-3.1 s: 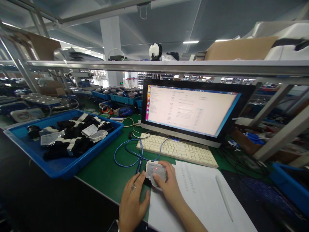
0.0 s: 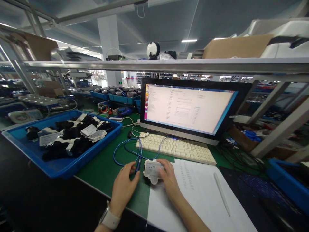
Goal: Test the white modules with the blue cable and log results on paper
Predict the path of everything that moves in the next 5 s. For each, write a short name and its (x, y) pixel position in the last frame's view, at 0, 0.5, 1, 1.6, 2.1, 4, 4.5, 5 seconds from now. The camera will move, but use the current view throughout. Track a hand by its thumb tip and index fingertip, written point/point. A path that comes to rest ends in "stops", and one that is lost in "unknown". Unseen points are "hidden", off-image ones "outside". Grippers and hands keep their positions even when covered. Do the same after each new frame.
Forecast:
blue cable: (139, 160) (140, 149) (150, 154) (149, 157) (146, 163) (145, 163) (145, 163) (137, 151)
black computer mouse: (276, 213) (276, 213) (276, 213) (276, 213) (287, 208) hidden hidden (285, 220)
left hand: (137, 173)/(136, 165) (140, 159)/(140, 154) (150, 164)/(150, 157) (149, 166)/(150, 161) (148, 170)/(151, 165) (148, 171)/(152, 166) (148, 170)/(152, 165) (137, 161)/(135, 154)
right hand: (161, 168)/(157, 163) (162, 168)/(157, 161) (162, 168)/(157, 161) (162, 167)/(157, 160) (269, 200)/(267, 185) unknown

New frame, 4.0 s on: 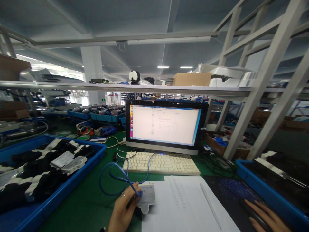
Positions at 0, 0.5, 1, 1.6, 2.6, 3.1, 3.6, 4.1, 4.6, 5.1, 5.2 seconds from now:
blue cable: (134, 189) (134, 189) (124, 176) (127, 176) stops
white pen: (210, 205) (210, 205) (210, 205) (208, 203) (197, 209) (195, 208) (196, 209) (197, 209) (206, 203) (208, 206) (208, 206)
left hand: (137, 198)/(141, 191) (137, 198)/(141, 190) (124, 189)/(122, 180) (126, 189)/(127, 183) (128, 189)/(129, 185) stops

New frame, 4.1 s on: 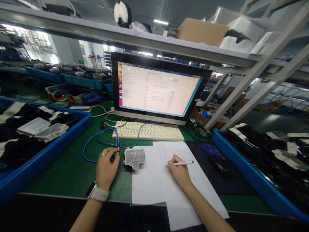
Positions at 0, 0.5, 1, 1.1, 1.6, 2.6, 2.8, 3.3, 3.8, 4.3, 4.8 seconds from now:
white pen: (181, 164) (188, 159) (188, 161) (188, 161) (188, 161) (187, 163) stops
right hand: (170, 162)/(174, 167) (173, 156)/(179, 162) (174, 156)/(179, 163) (174, 156)/(178, 163) (173, 156)/(179, 163) (175, 161)/(180, 166) stops

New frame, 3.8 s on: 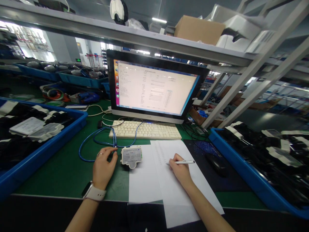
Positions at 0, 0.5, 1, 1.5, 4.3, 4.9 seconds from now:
white pen: (182, 162) (182, 162) (182, 162) (182, 162) (187, 157) (187, 157)
right hand: (171, 161)/(176, 166) (172, 161)/(177, 166) (172, 161)/(177, 165) (173, 161)/(178, 166) (253, 165)/(250, 159) (279, 155)/(288, 157)

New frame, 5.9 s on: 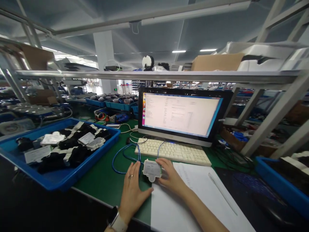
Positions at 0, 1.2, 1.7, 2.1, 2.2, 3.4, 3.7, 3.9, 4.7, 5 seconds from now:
right hand: (160, 178)/(154, 162) (151, 174)/(154, 162) (150, 174)/(154, 161) (152, 173)/(155, 162) (152, 173)/(155, 163) (155, 169)/(155, 163) stops

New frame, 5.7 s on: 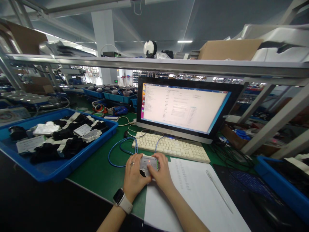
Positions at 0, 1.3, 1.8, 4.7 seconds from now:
blue cable: (136, 148) (135, 155) (137, 147) (138, 157)
left hand: (145, 172)/(142, 155) (135, 167)/(135, 160) (140, 155)/(139, 149) (142, 164)/(146, 158)
right hand: (151, 165)/(152, 158) (156, 160)/(152, 158) (156, 159)/(152, 158) unknown

